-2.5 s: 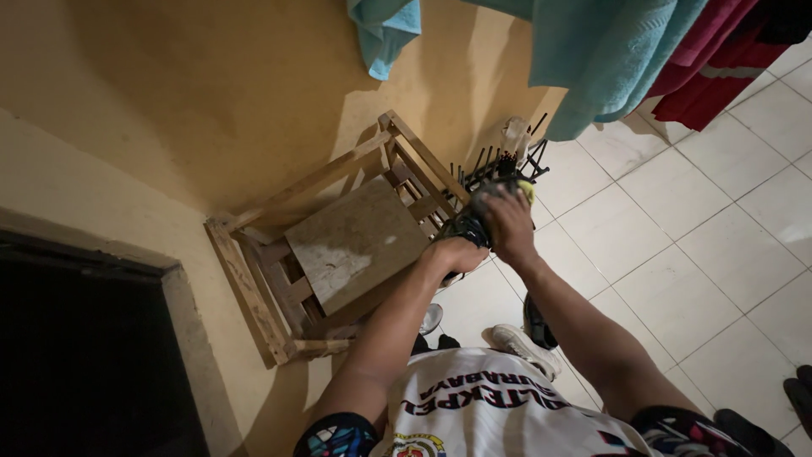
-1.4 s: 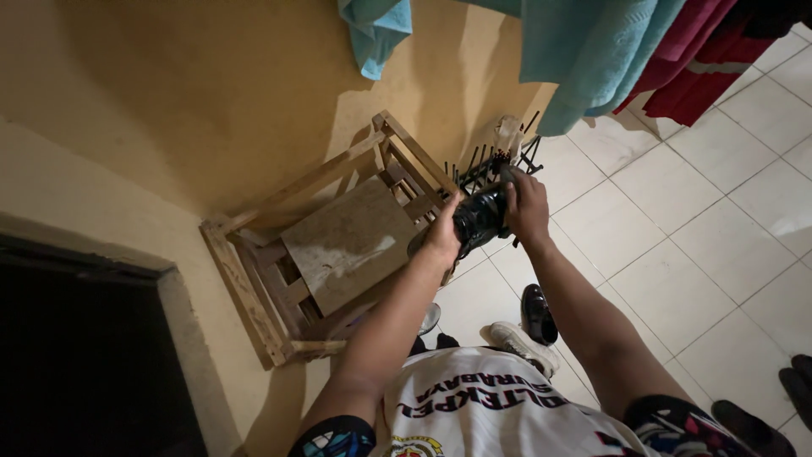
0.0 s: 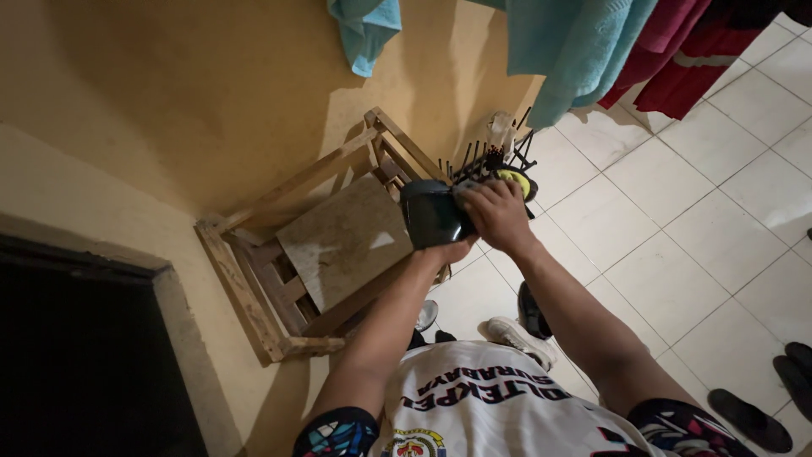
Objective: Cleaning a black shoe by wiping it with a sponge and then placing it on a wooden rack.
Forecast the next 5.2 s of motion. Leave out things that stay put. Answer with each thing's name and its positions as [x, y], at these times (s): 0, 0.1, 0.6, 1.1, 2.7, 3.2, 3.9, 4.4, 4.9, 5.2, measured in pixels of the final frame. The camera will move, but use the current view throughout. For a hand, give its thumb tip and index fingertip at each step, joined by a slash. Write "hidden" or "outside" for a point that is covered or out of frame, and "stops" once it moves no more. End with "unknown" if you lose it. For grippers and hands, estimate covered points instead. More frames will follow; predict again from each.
yellow and gray sponge: [497, 187] [501, 185] [501, 191] [494, 198] [489, 195] [476, 210] [461, 200] [515, 187] [497, 184] [508, 185]
left hand: [481, 233]/[476, 214] [475, 231]/[473, 216] [481, 233]/[483, 214] [485, 247]/[484, 212] [485, 240]/[483, 195] [483, 239]/[480, 210] [479, 243]/[483, 210] [484, 253]/[483, 216] [480, 248]/[480, 212] [479, 243]/[477, 203]
right hand: [467, 205]/[462, 191] [470, 201]/[467, 188] [493, 191]/[494, 184] [486, 197]/[485, 187] [452, 211]/[448, 191] [453, 240]/[445, 221] [433, 232]/[426, 215] [492, 199]/[495, 182] [464, 205]/[470, 182] [504, 192]/[514, 172]

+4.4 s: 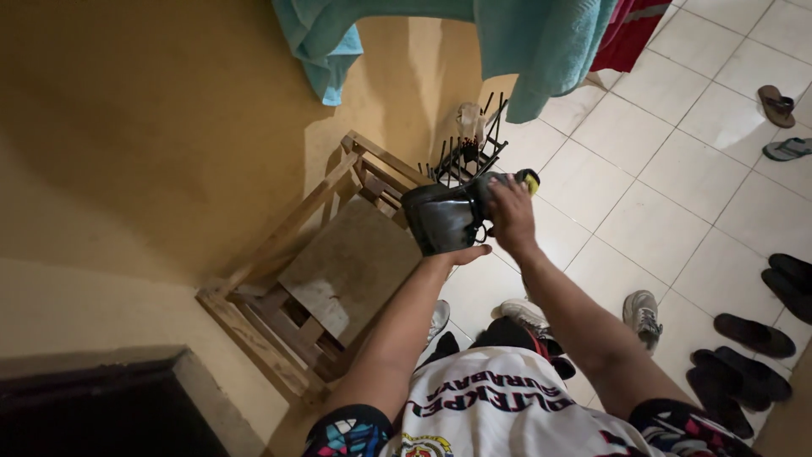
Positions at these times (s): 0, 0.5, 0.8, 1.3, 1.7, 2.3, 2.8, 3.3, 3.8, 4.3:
yellow and gray sponge: [510, 185] [493, 188] [503, 185] [466, 192] [503, 180] [456, 197] [497, 182] [478, 189] [478, 188] [453, 199]
left hand: [492, 251]/[481, 215] [487, 248]/[477, 212] [485, 245]/[473, 205] [468, 235]/[464, 198] [486, 245]/[477, 208] [469, 239]/[464, 205] [485, 248]/[472, 208] [481, 237]/[471, 203] [479, 240]/[472, 202] [465, 227]/[460, 198]
right hand: [490, 202]/[490, 185] [465, 215]/[465, 191] [501, 192]/[506, 171] [438, 226]/[431, 209] [476, 210]/[478, 184] [434, 234]/[422, 218] [475, 208]/[473, 189] [444, 217]/[439, 198] [455, 222]/[450, 199] [433, 243]/[416, 224]

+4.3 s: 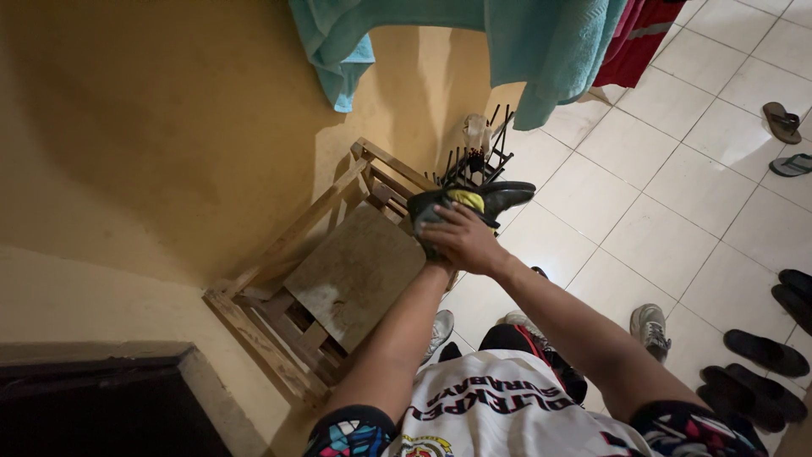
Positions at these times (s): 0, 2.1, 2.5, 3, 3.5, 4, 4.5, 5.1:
yellow and gray sponge: [457, 208] [477, 205] [455, 222] [490, 203] [458, 197] [460, 199] [461, 200] [469, 195]
left hand: [468, 237]/[463, 208] [442, 213]/[465, 208] [448, 243]/[448, 220] [486, 262]/[479, 217] [482, 255]/[473, 224] [496, 267]/[486, 226] [480, 251]/[478, 217] [484, 261]/[480, 220]
right hand: [437, 251]/[421, 232] [447, 229]/[438, 208] [434, 262]/[422, 246] [460, 230]/[453, 211] [426, 219]/[417, 200] [438, 222]/[432, 205] [433, 227]/[425, 209] [448, 216]/[444, 201]

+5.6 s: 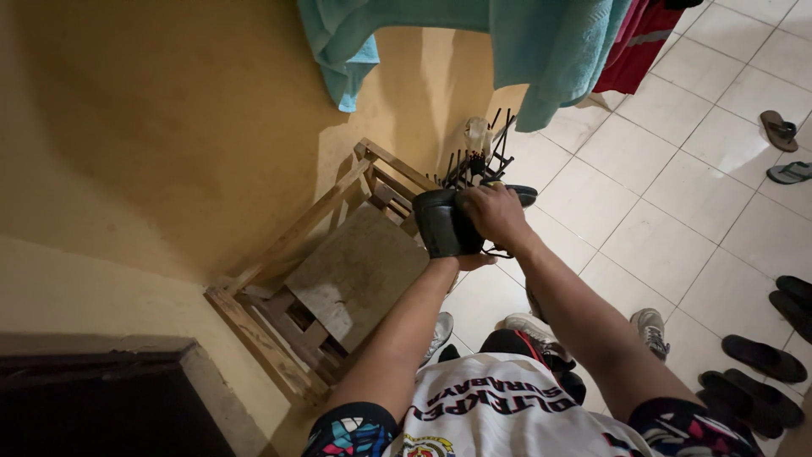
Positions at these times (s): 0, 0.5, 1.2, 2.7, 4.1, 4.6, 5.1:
yellow and gray sponge: [480, 193] [461, 192] [479, 212] [520, 189] [523, 191] [511, 184] [492, 193]
left hand: [494, 263]/[480, 212] [486, 247]/[474, 210] [477, 236]/[472, 218] [504, 255]/[492, 210] [492, 206]/[485, 188] [448, 212]/[464, 208] [438, 212]/[462, 211]
right hand: [467, 204]/[465, 197] [426, 211]/[419, 201] [459, 242]/[452, 228] [506, 198]/[507, 184] [524, 188]/[531, 171] [506, 185]/[508, 171] [466, 220]/[461, 205]

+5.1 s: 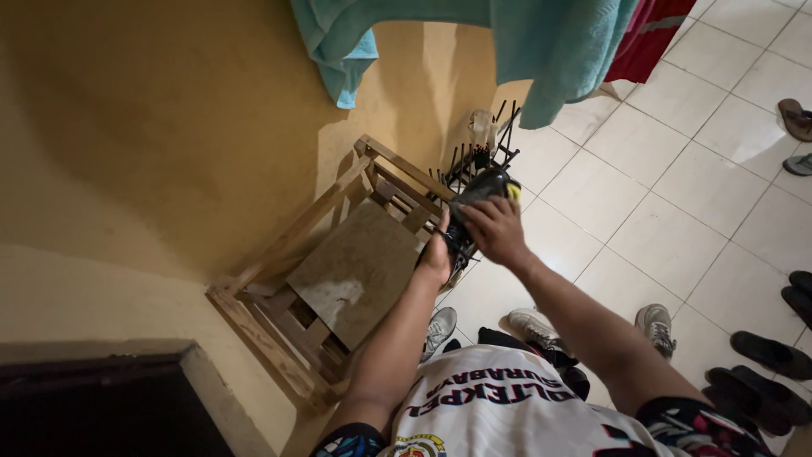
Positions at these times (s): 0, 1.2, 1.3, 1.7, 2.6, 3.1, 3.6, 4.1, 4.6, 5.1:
black leather ankle shoe: [463, 226] [475, 219] [476, 219] [475, 221] [473, 214] [474, 213] [466, 220] [471, 220] [476, 217] [472, 221]
yellow and gray sponge: [495, 194] [506, 178] [509, 181] [515, 200] [508, 208] [495, 206] [501, 194] [508, 181] [504, 177] [500, 203]
left hand: [441, 212]/[465, 211] [463, 217]/[463, 228] [464, 217]/[462, 231] [462, 215]/[458, 225] [463, 218]/[459, 224] [466, 218]/[458, 233] [465, 229]/[467, 231] [466, 224]/[463, 225] [464, 230]/[463, 234] [464, 232]/[466, 233]
right hand: [468, 221]/[463, 205] [503, 180]/[507, 163] [508, 184]/[513, 166] [509, 208]/[518, 189] [509, 199]/[514, 187] [490, 217]/[494, 201] [469, 216]/[464, 200] [478, 200]/[475, 186] [490, 193]/[491, 174] [477, 222]/[476, 205]

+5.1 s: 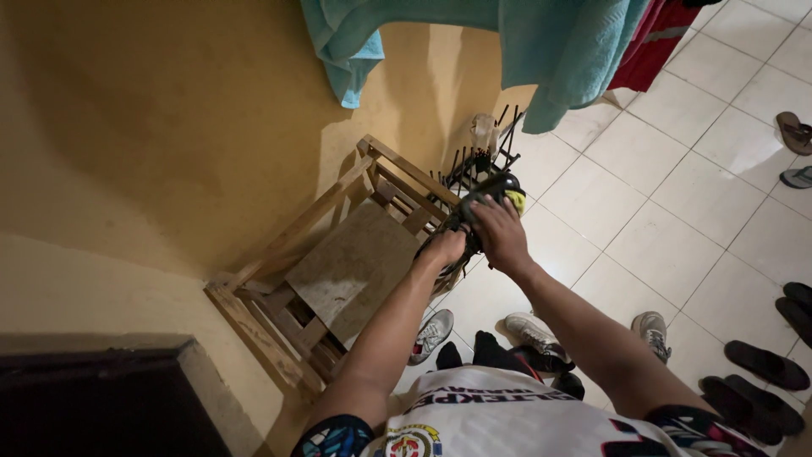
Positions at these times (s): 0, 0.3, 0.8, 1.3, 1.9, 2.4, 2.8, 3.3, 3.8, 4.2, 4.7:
yellow and gray sponge: [497, 203] [502, 183] [501, 208] [498, 185] [501, 183] [494, 197] [498, 186] [499, 178] [495, 194] [492, 189] [504, 185]
right hand: [475, 222]/[474, 204] [491, 196]/[492, 177] [477, 227]/[478, 206] [482, 200]/[481, 184] [494, 194]/[494, 176] [486, 219]/[484, 200] [469, 206]/[463, 192] [493, 190]/[494, 172] [486, 213]/[483, 194] [477, 206]/[476, 191] [499, 196]/[498, 178]

